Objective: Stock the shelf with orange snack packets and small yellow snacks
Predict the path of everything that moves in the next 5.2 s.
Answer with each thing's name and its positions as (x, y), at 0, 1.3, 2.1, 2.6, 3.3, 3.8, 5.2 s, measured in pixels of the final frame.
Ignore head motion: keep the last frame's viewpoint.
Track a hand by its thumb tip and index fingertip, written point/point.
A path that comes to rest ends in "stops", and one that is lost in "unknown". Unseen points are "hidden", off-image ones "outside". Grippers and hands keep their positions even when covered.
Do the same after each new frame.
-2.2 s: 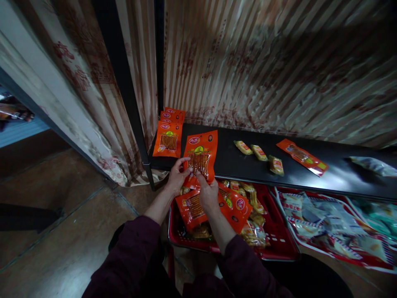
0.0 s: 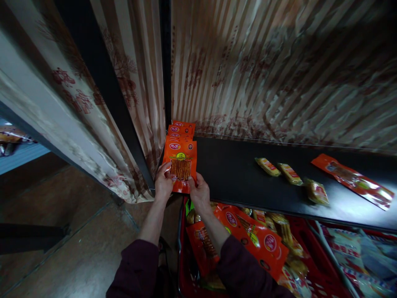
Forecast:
left hand: (167, 173)/(172, 164) (166, 170)/(169, 159) (171, 169)/(172, 160) (180, 171)/(177, 162) (181, 172)/(175, 160) (180, 172)/(176, 159) (178, 169)/(172, 158)
right hand: (190, 177)/(188, 172) (188, 175)/(188, 169) (188, 175)/(191, 166) (186, 164)/(185, 152) (176, 154)/(177, 146) (177, 153)/(178, 146) (186, 158)/(190, 152)

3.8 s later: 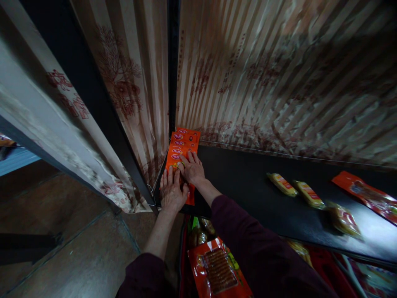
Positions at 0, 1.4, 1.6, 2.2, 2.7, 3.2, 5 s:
orange snack packet: (218, 269) (218, 269) (218, 269) (218, 269) (218, 269) (217, 287) (232, 277)
left hand: (183, 185)/(178, 170) (180, 183)/(174, 169) (182, 184)/(179, 174) (210, 221)/(219, 218) (226, 261)/(234, 259) (218, 256)/(219, 242) (225, 257)/(218, 254)
right hand: (179, 163)/(181, 155) (189, 171)/(194, 163) (192, 176)/(195, 168) (218, 219)/(213, 199) (233, 263)/(229, 238) (233, 287)/(232, 265) outside/(258, 286)

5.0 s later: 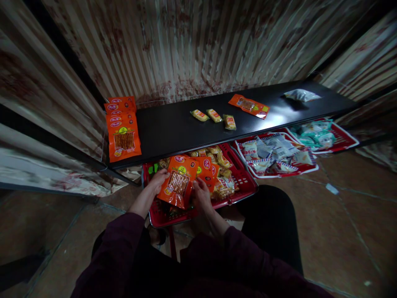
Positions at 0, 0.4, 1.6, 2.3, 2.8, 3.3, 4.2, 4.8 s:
orange snack packet: (179, 180) (184, 181) (191, 181) (190, 180) (183, 172) (179, 167) (174, 169) (171, 168)
left hand: (173, 174)/(169, 175) (177, 176)/(175, 175) (178, 178)/(182, 168) (184, 175)/(186, 165) (179, 173)/(185, 167) (170, 168)/(183, 168) (162, 161)/(174, 162) (160, 159)/(171, 158)

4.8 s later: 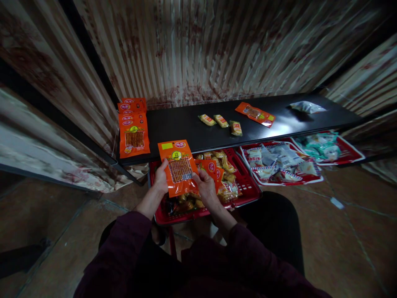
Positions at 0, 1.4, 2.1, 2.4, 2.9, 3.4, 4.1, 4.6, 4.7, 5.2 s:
orange snack packet: (179, 167) (178, 165) (179, 163) (179, 162) (180, 160) (180, 158) (187, 160) (182, 160) (181, 160) (179, 158)
left hand: (168, 158)/(179, 158) (165, 157)/(176, 155) (167, 157)/(176, 154) (175, 168)/(173, 160) (181, 168)/(179, 159) (182, 167)/(180, 157) (183, 167)/(178, 157) (176, 163)/(174, 156) (175, 162)/(173, 156) (167, 159)/(167, 153)
right hand: (193, 173)/(192, 172) (197, 176)/(188, 161) (196, 176)/(186, 160) stops

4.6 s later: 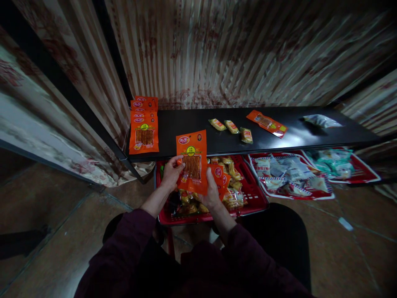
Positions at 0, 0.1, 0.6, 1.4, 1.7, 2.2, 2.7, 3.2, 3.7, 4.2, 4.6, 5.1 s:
orange snack packet: (192, 162) (191, 162) (188, 159) (177, 147) (171, 143) (163, 141) (154, 139) (149, 135) (147, 133) (146, 134) stops
left hand: (185, 164)/(183, 157) (183, 164)/(182, 157) (175, 160)/(175, 154) (167, 155)/(167, 151) (162, 152)/(162, 147) (154, 148)/(154, 144) (144, 145)/(143, 140) (139, 144)/(135, 135) (137, 142)/(138, 133) (138, 141)/(139, 134) (137, 140)/(137, 134) (140, 141)/(135, 136)
right hand: (207, 169)/(194, 166) (204, 170)/(195, 168) (196, 168)/(196, 168) (185, 154)/(185, 153) (180, 149)/(181, 148) (172, 148)/(173, 148) (163, 146)/(164, 143) (158, 142)/(157, 139) (157, 139)/(156, 138) (156, 141)/(155, 139) stops

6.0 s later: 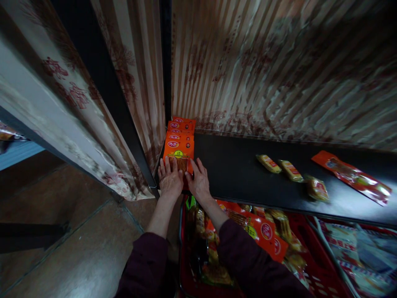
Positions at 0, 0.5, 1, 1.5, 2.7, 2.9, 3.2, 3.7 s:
left hand: (179, 171)/(174, 159) (179, 171)/(173, 159) (180, 170)/(174, 158) (182, 171)/(174, 158) (199, 185)/(203, 180) (219, 208)/(223, 207) (227, 224)/(235, 221) (222, 226)/(215, 211)
right hand: (189, 173)/(190, 160) (188, 172)/(189, 160) (188, 168)/(187, 157) (190, 169)/(189, 159) (201, 189)/(198, 177) (211, 205)/(206, 195) (230, 221)/(221, 211) (249, 228)/(241, 217)

